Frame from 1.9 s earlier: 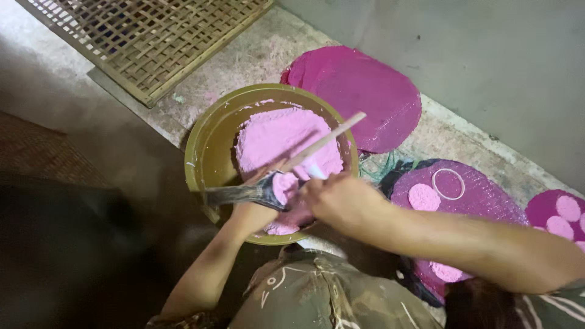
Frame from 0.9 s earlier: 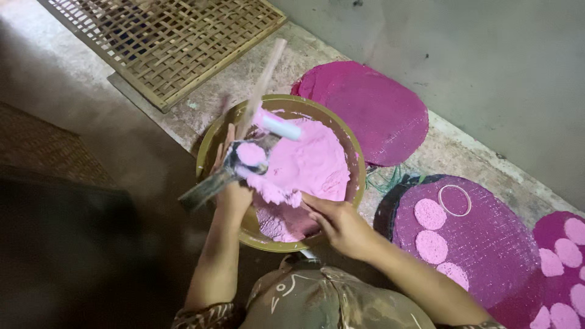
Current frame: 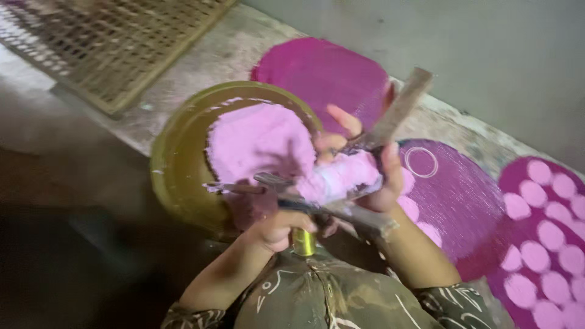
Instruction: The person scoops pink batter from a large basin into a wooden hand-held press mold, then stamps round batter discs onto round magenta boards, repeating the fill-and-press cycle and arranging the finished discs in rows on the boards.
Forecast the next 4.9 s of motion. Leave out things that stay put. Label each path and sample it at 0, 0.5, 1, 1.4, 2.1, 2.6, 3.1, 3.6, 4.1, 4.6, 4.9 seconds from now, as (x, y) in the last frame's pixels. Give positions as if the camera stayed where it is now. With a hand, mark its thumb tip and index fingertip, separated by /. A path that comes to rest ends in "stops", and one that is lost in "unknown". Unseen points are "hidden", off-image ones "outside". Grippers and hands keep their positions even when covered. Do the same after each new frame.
wooden hand press mold: (334, 183) (400, 293) (457, 269) (509, 296) (484, 267) (496, 273) (427, 243) (422, 195) (420, 196) (402, 194) (416, 189)
white plastic ring: (420, 162) (420, 162) (420, 162) (420, 162) (420, 162) (393, 207) (399, 205) stops
round magenta board with black base: (439, 206) (439, 206) (439, 206) (412, 223) (424, 204) (443, 198) stops
left hand: (322, 221)/(322, 206) (391, 292)/(394, 271) (420, 248)/(441, 219) (381, 154)/(391, 154) (356, 206)/(348, 195) (376, 226)/(388, 180) (392, 164)/(420, 161) (366, 143)/(373, 142) (369, 144)/(375, 149) (359, 136)/(364, 141) (367, 136)/(374, 141)
right hand: (391, 151)/(360, 108) outside outside/(444, 303) outside/(468, 296) (467, 313)/(450, 270) (475, 315)/(464, 275) (461, 282)/(420, 284) (452, 215)/(442, 250) (442, 213)/(443, 237) (424, 210)/(418, 221) (437, 204)/(433, 219)

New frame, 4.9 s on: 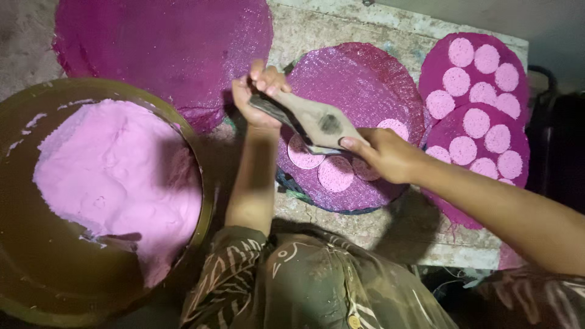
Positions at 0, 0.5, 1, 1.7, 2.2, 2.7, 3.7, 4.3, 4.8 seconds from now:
wooden hand press mold: (320, 126) (312, 134) (413, 153) (461, 176) (445, 177) (356, 162) (334, 130) (330, 126) (334, 122)
white plastic ring: (306, 151) (306, 151) (306, 150) (296, 114) (312, 147) (319, 153) stops
left hand: (244, 79)/(252, 83) (239, 75)/(260, 66) (302, 171)/(305, 114) (276, 144)/(262, 120) (310, 167)/(312, 162) (293, 114)/(315, 99) (246, 79)/(268, 97) (243, 78)/(265, 93) (246, 73)/(279, 86)
right hand: (342, 141)/(349, 149) (340, 156)/(337, 139) (436, 193)/(397, 169) (475, 218)/(438, 186) (460, 218)/(426, 182) (392, 180)/(377, 198) (354, 144)/(367, 147) (352, 138)/(359, 141) (357, 131)/(357, 139)

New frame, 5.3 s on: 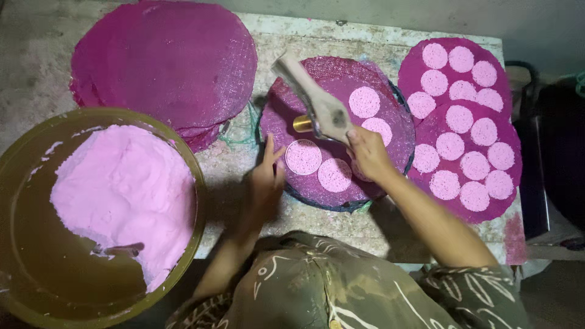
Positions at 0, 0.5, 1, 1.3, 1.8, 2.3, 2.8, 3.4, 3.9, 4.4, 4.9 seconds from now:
wooden hand press mold: (329, 117) (390, 141) (421, 161) (422, 162) (325, 227) outside (123, 271) (70, 249) (38, 265) (54, 254) (56, 240)
batter spatula: (120, 249) (120, 249) (120, 249) (120, 249) (120, 249) (120, 249) (120, 249) (101, 237) (87, 227) (126, 232) (122, 233)
white plastic ring: (303, 157) (302, 157) (303, 157) (303, 157) (281, 102) stops
left hand: (276, 161)/(269, 136) (307, 180)/(279, 136) (307, 176)/(292, 137) (311, 176)/(286, 125) (336, 213)/(348, 180) outside/(297, 308) (114, 291)/(119, 270) (117, 265)/(111, 252) (68, 252)/(60, 256) (82, 243)/(76, 243) (80, 227)/(35, 222)
right hand: (351, 130)/(347, 144) (405, 168)/(379, 175) (434, 182)/(402, 182) (437, 187)/(403, 186) (366, 248)/(379, 226) outside/(347, 297) (229, 196)/(212, 188) (131, 219)/(66, 252) (129, 219)/(124, 210) (170, 215)/(168, 209) (199, 202)/(173, 204)

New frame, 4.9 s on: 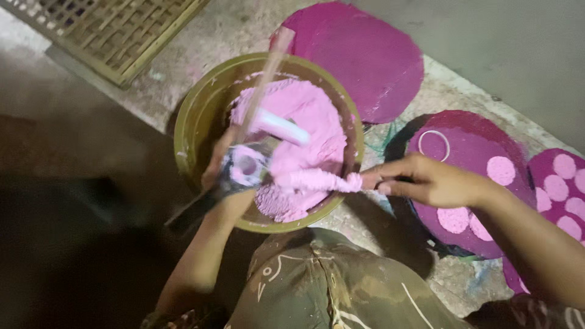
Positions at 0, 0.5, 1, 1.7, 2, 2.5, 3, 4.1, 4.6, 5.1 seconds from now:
wooden hand press mold: (245, 157) (302, 164) (297, 159) (266, 143) (260, 128) (251, 123) (221, 106) (464, 286) (516, 263) (530, 263)
batter spatula: (334, 182) (340, 174) (340, 174) (334, 163) (285, 147) (293, 150) (295, 155) hidden (275, 212) (275, 212)
white plastic ring: (434, 146) (434, 146) (434, 146) (434, 146) (434, 146) (434, 146) (434, 146) (434, 146) (436, 155) (415, 182)
round magenta board with black base: (468, 183) (468, 183) (468, 183) (468, 183) (468, 183) (468, 183) (468, 183) (468, 183) (468, 183) (478, 198)
left hand: (263, 157)/(245, 135) (315, 169)/(318, 143) (299, 154)/(304, 121) (281, 150)/(287, 130) (274, 134)/(248, 94) (272, 131)/(232, 87) (234, 114)/(220, 89) (447, 295)/(461, 264) (425, 173)/(423, 148) (398, 199)/(388, 172)
right hand: (381, 191)/(353, 181) (338, 186)/(336, 171) (343, 183)/(336, 165) (364, 178)/(352, 155) (320, 179)/(304, 148) (317, 175)/(309, 152) (319, 174)/(306, 159) (488, 311)/(511, 286) (499, 318)/(480, 280) (503, 303)/(488, 266)

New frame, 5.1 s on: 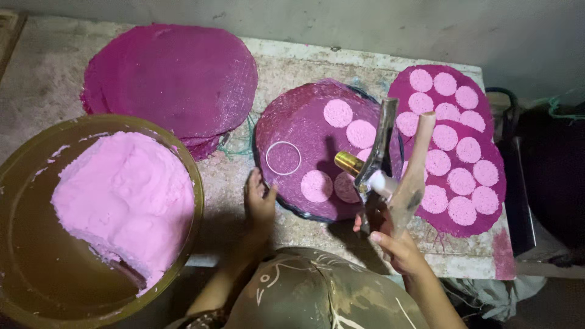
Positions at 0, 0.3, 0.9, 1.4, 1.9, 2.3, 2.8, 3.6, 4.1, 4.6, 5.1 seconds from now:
wooden hand press mold: (388, 187) (385, 188) (330, 192) (304, 153) (307, 156) (291, 153) (301, 148) (365, 156) (435, 198) (396, 182) (336, 152)
white plastic ring: (283, 158) (285, 166) (293, 174) (293, 174) (293, 174) (293, 174) (293, 174) (293, 174) (322, 157) (334, 165) (333, 167)
left hand: (275, 182)/(257, 162) (287, 187)/(286, 179) (271, 146)/(293, 125) (233, 121)/(242, 121) (244, 124)/(253, 126) (227, 115)/(236, 121) (243, 110)/(250, 114) (291, 193)/(294, 148) (317, 176)/(321, 131) (335, 140)/(342, 122) (267, 104)/(288, 119)
right hand: (374, 237)/(366, 204) (370, 236)/(360, 202) (367, 218)/(341, 224) (334, 165)/(345, 196) (329, 167)/(341, 179) (311, 167)/(318, 171) (323, 159)/(334, 171) (392, 188)/(365, 183) (456, 236)/(417, 210) (421, 213)/(397, 222) (360, 163)/(369, 183)

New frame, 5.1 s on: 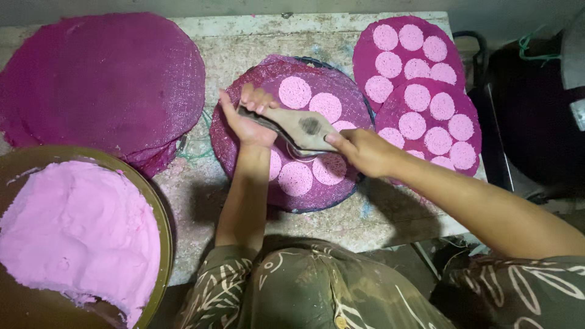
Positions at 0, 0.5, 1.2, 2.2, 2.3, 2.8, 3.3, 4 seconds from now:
wooden hand press mold: (303, 129) (310, 120) (345, 98) (93, 318) (102, 308) outside outside outside
batter spatula: (105, 311) (105, 311) (105, 311) hidden hidden (94, 277) (61, 268) (20, 272)
left hand: (217, 88)/(245, 102) (226, 81)/(252, 96) (277, 83)/(305, 107) outside/(109, 328) outside/(121, 312) (21, 287)/(8, 286) (9, 295)/outside (8, 270)/outside
right hand: (331, 137)/(345, 155) (333, 130)/(346, 134) (372, 137)/(387, 120) (231, 244)/(213, 236) (169, 206)/(144, 217) (116, 261)/(106, 249) (98, 250)/(88, 245) (100, 215)/(99, 219)

